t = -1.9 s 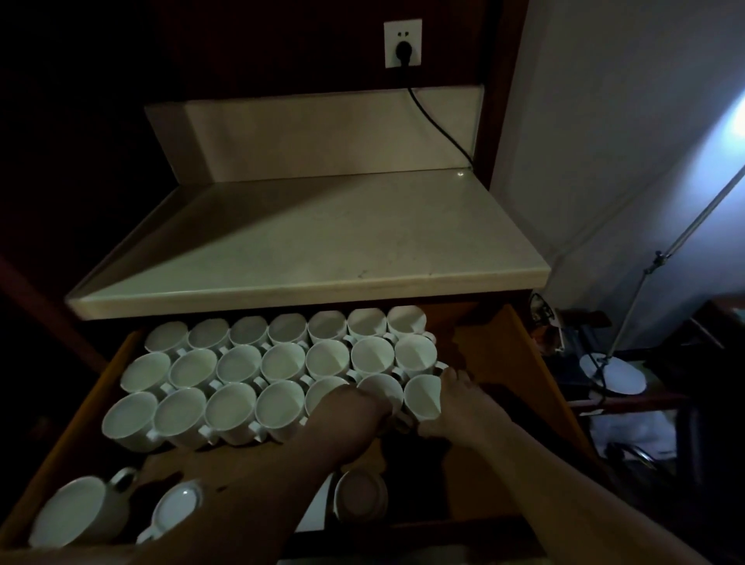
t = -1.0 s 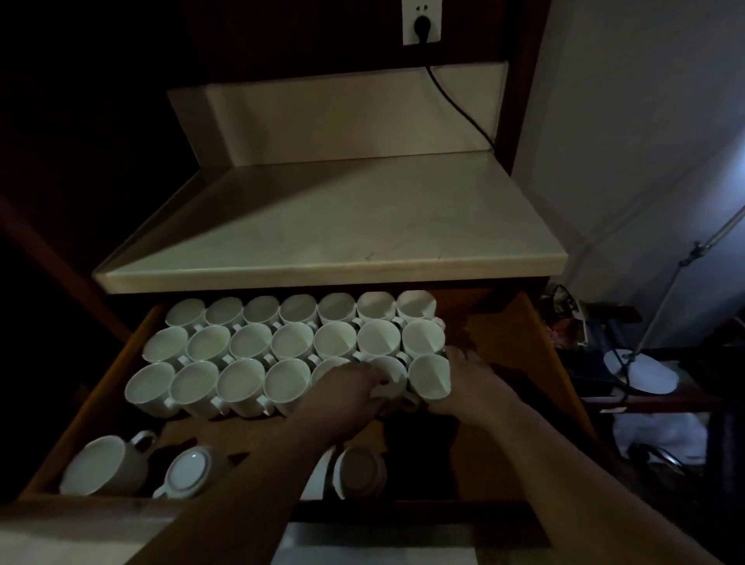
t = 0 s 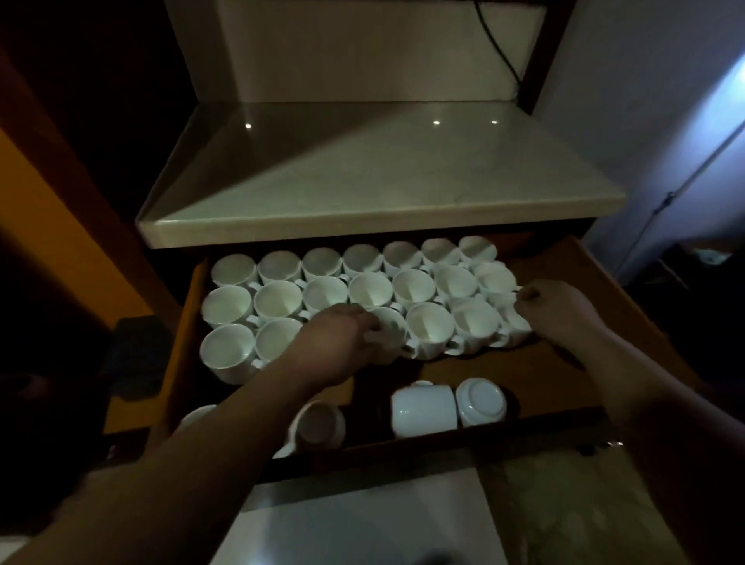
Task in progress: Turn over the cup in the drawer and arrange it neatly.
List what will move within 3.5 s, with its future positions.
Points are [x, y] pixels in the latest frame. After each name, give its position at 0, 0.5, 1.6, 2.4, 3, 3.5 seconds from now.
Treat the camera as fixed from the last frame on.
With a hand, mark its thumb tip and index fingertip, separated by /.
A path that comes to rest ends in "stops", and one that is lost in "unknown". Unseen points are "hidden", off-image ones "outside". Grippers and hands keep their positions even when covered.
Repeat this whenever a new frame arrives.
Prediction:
white ceramic mug: [196, 417] [196, 417] [218, 440] [190, 443] stops
white ceramic mug: [318, 428] [318, 428] [309, 426] [324, 376] [297, 286] [296, 295]
left hand: [383, 352]/[375, 329] [478, 332]/[470, 330] [224, 446]/[235, 422] [260, 394]/[258, 344] [315, 309]/[285, 241] [309, 340]/[276, 241]
right hand: [520, 304]/[518, 302] [536, 323]/[534, 317] [303, 457]/[262, 403] [317, 357]/[324, 357] [298, 261]/[294, 244] [277, 346]/[275, 261]

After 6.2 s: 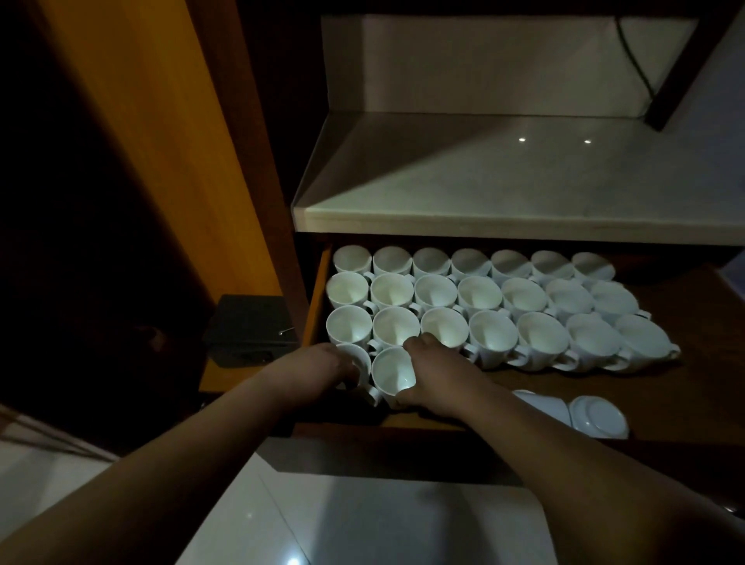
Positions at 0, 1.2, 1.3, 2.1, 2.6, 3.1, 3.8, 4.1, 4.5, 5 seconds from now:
white ceramic mug: [352, 367] [331, 368] stops
white ceramic mug: [393, 374] [403, 380] [411, 394] [393, 371] stops
white ceramic mug: [545, 408] [545, 408] [545, 408] [541, 422] [551, 410] [545, 414] [592, 422] [592, 422] [567, 416] [558, 412]
white ceramic mug: [598, 417] [598, 417] [609, 418] [680, 419] [668, 426] [671, 405] [675, 348] [659, 374] [641, 406] [627, 411]
left hand: [347, 382]/[344, 381] [432, 389]/[417, 376] [467, 382]/[462, 368] [577, 435]/[563, 416] [544, 429]/[527, 414] [519, 426]/[526, 414] [675, 336]/[630, 350] [684, 352]/[622, 383] [560, 396]/[518, 386] [573, 429]/[537, 405]
right hand: [392, 400]/[408, 356] [580, 413]/[561, 378] [595, 421]/[576, 382] [679, 409]/[648, 390] [653, 408]/[631, 396] [671, 380]/[652, 378] [677, 343]/[645, 291] [655, 417]/[614, 331] [651, 435]/[619, 375] [635, 439]/[599, 361]

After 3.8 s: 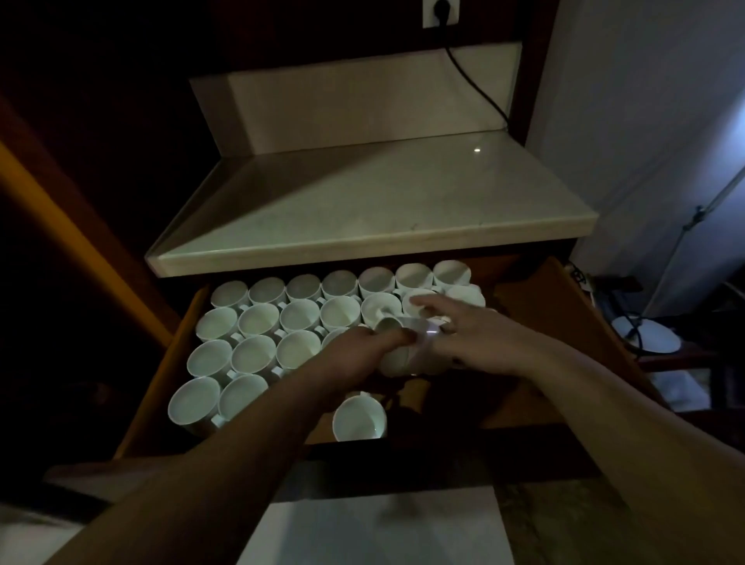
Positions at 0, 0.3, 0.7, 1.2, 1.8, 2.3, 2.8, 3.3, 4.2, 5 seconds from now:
white ceramic mug: [243, 397] [243, 397] [243, 397] [243, 397] [243, 397] [243, 397] [253, 398] [246, 400] [228, 390] [228, 390]
white ceramic mug: [360, 421] [360, 421] [359, 420] [359, 416] [321, 419] [303, 411] [296, 399] [294, 396] [297, 392] [299, 388]
white ceramic mug: [413, 346] [412, 371] [432, 401] [432, 407] [435, 417] [409, 419] [400, 395] [400, 395] [375, 410] [331, 392]
left hand: [418, 334]/[410, 351] [433, 348]/[410, 382] [366, 401]/[343, 396] [383, 431]/[366, 412] [331, 424]/[348, 378] [292, 419]/[337, 383] [272, 415]/[275, 373] [253, 398]/[269, 376] [317, 413]/[303, 401] [305, 410]/[305, 399]
right hand: [421, 341]/[410, 296] [415, 410]/[396, 335] [441, 427]/[431, 374] [438, 433]/[425, 362] [388, 386]/[408, 363] [385, 406]/[414, 396] [303, 427]/[322, 396] [297, 424]/[317, 400] [389, 437]/[379, 378] [340, 419]/[356, 374]

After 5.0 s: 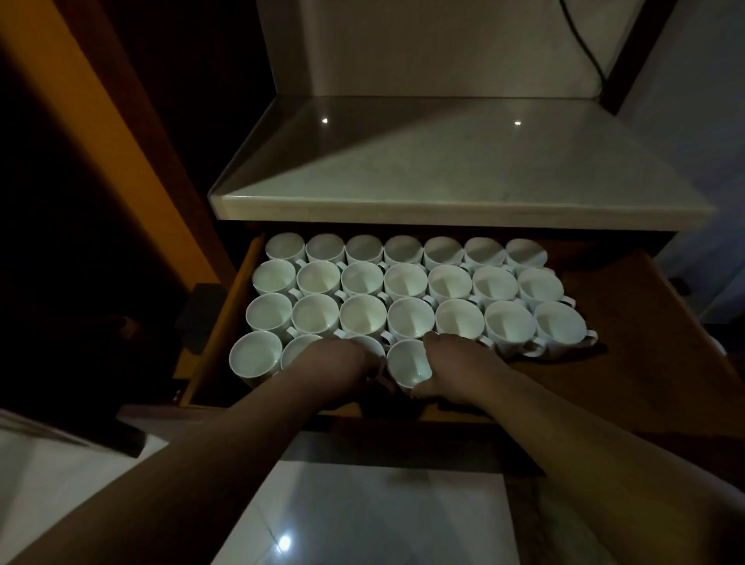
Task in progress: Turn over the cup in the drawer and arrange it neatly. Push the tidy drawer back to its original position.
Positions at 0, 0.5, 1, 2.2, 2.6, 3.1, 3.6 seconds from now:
wooden drawer: [460, 347] [460, 347] [460, 347] [456, 309] [460, 291] [450, 287] [438, 273]
white ceramic mug: [300, 351] [307, 357] [301, 356] [345, 244] [345, 244] [345, 244] hidden
white ceramic mug: [365, 355] [382, 250] [382, 250] [382, 250] [382, 250] [382, 250] hidden
white ceramic mug: [410, 366] [409, 368] [407, 369] [428, 247] [428, 247] [428, 247] hidden
left hand: [377, 381]/[376, 369] [329, 369]/[321, 366] [327, 363]/[328, 349] [421, 298]/[383, 299] [390, 269]/[353, 249] [356, 258]/[275, 257] [357, 233]/[287, 243]
right hand: [411, 394]/[426, 349] [390, 401]/[414, 345] [440, 378]/[448, 355] [505, 279]/[506, 292] [565, 257]/[592, 243] [551, 272]/[623, 268] [540, 240]/[617, 241]

